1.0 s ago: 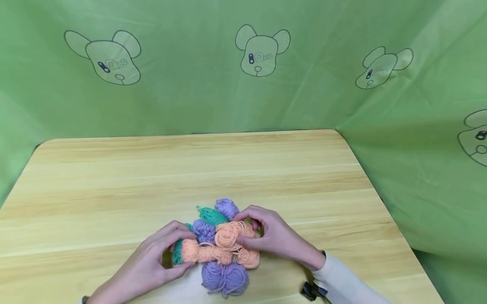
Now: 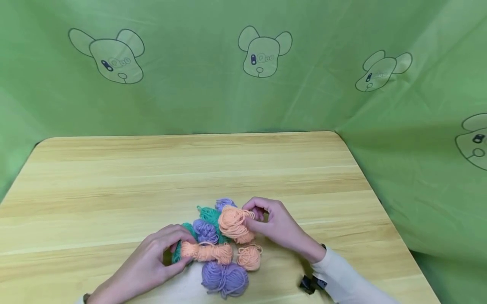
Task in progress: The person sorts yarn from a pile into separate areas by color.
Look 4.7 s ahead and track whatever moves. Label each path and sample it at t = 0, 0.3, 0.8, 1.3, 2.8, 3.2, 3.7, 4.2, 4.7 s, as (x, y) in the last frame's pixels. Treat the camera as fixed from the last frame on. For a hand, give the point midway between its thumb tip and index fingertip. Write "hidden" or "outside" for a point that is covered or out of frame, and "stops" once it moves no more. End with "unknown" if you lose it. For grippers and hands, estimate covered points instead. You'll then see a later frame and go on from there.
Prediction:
thick peach yarn skein: (237, 225) (241, 208) (238, 185) (235, 166) (227, 159) stops
thin peach yarn skein: (206, 253) (206, 252) (206, 252) (205, 251) (191, 208) (183, 187) (188, 165) (194, 159) (201, 154)
left hand: (208, 251) (207, 250) (207, 251) (206, 251) (192, 227) (190, 204) (198, 179) (205, 170) (213, 165)
right hand: (254, 218) (260, 202) (257, 179) (255, 162) (247, 154) (247, 155) (247, 154) (252, 157) (257, 168)

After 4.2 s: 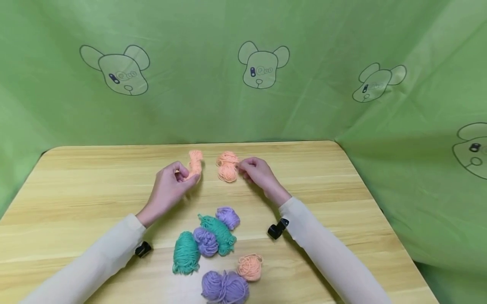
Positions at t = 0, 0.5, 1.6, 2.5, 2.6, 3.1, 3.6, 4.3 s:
thin peach yarn skein: (195, 166) (202, 161) (209, 164) (213, 167) stops
small peach yarn ball: (250, 268) (250, 268) (250, 268) (248, 268) (248, 267) (248, 265) (251, 255) (254, 214)
left hand: (206, 178) (213, 172) (220, 172) (223, 179) (223, 179) (220, 180) (215, 183) (210, 191)
right hand: (252, 165) (257, 176) (265, 246) (262, 264) (261, 264) (261, 265) (264, 254) (268, 215)

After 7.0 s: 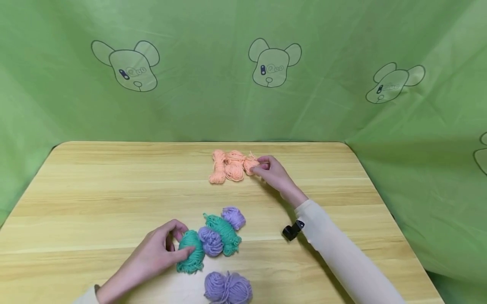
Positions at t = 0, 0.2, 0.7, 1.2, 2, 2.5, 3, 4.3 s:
oval green yarn skein: (190, 252) (190, 252) (184, 248) (170, 239) (141, 238) (123, 242) (101, 247) (86, 253)
shaggy green yarn skein: (224, 233) (224, 233) (224, 233) (224, 233) (224, 233) (224, 233) (223, 233) (212, 237)
left hand: (204, 242) (203, 244) (197, 239) (181, 230) (150, 230) (131, 233) (107, 241) (89, 243)
right hand: (267, 164) (269, 166) (273, 172) (267, 192) (251, 219) (246, 229) (240, 232) (242, 237)

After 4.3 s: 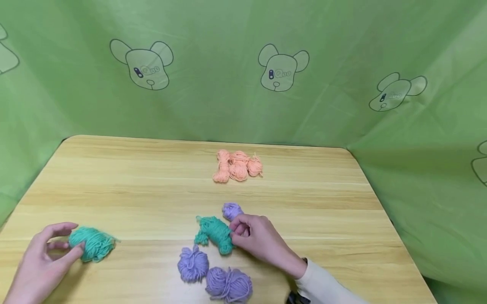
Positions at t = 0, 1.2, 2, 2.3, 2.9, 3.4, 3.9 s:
shaggy green yarn skein: (215, 233) (182, 206) (137, 200) (125, 207) (108, 220) (108, 222) (114, 221)
left hand: (95, 235) (101, 236) (103, 236) (104, 236) (107, 227) (116, 224) (116, 224)
right hand: (244, 235) (214, 208) (168, 199) (157, 205) (138, 214) (139, 215) (152, 206)

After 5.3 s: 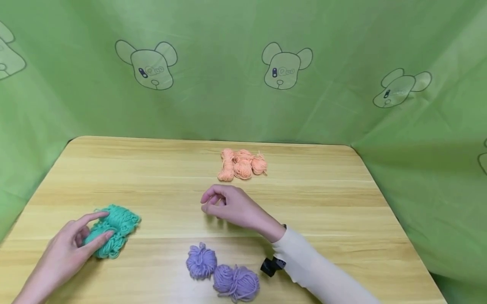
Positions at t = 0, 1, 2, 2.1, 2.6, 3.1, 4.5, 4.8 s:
large purple yarn skein: (236, 282) (236, 282) (235, 282) (235, 283) (236, 280) (240, 275) (322, 216) (337, 214)
left hand: (125, 222) (123, 220) (133, 217) (143, 220) (181, 235) (206, 249) (209, 261) (210, 258)
right hand: (215, 206) (240, 248) (255, 279) (255, 279) (257, 279) (263, 273) (343, 220) (357, 221)

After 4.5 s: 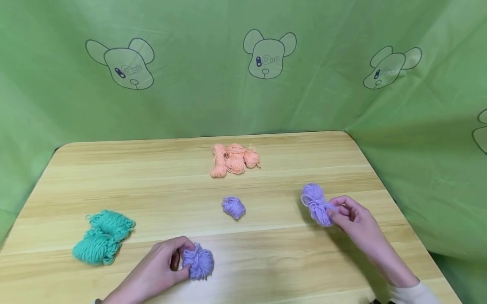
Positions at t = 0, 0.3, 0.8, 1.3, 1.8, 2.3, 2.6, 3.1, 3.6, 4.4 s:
large purple yarn skein: (318, 204) (333, 201) (344, 202) (344, 202) (342, 201) (343, 201) (342, 201) (337, 201) stops
medium purple yarn skein: (198, 262) (198, 259) (212, 240) (248, 229) (294, 221) (311, 207) (317, 204) (319, 205) stops
left hand: (206, 260) (206, 257) (218, 240) (254, 229) (298, 220) (317, 207) (322, 204) (323, 204) (327, 207) (308, 201)
right hand: (338, 208) (352, 208) (362, 208) (363, 207) (361, 205) (363, 204) (365, 201) (356, 201) (347, 201) (345, 202)

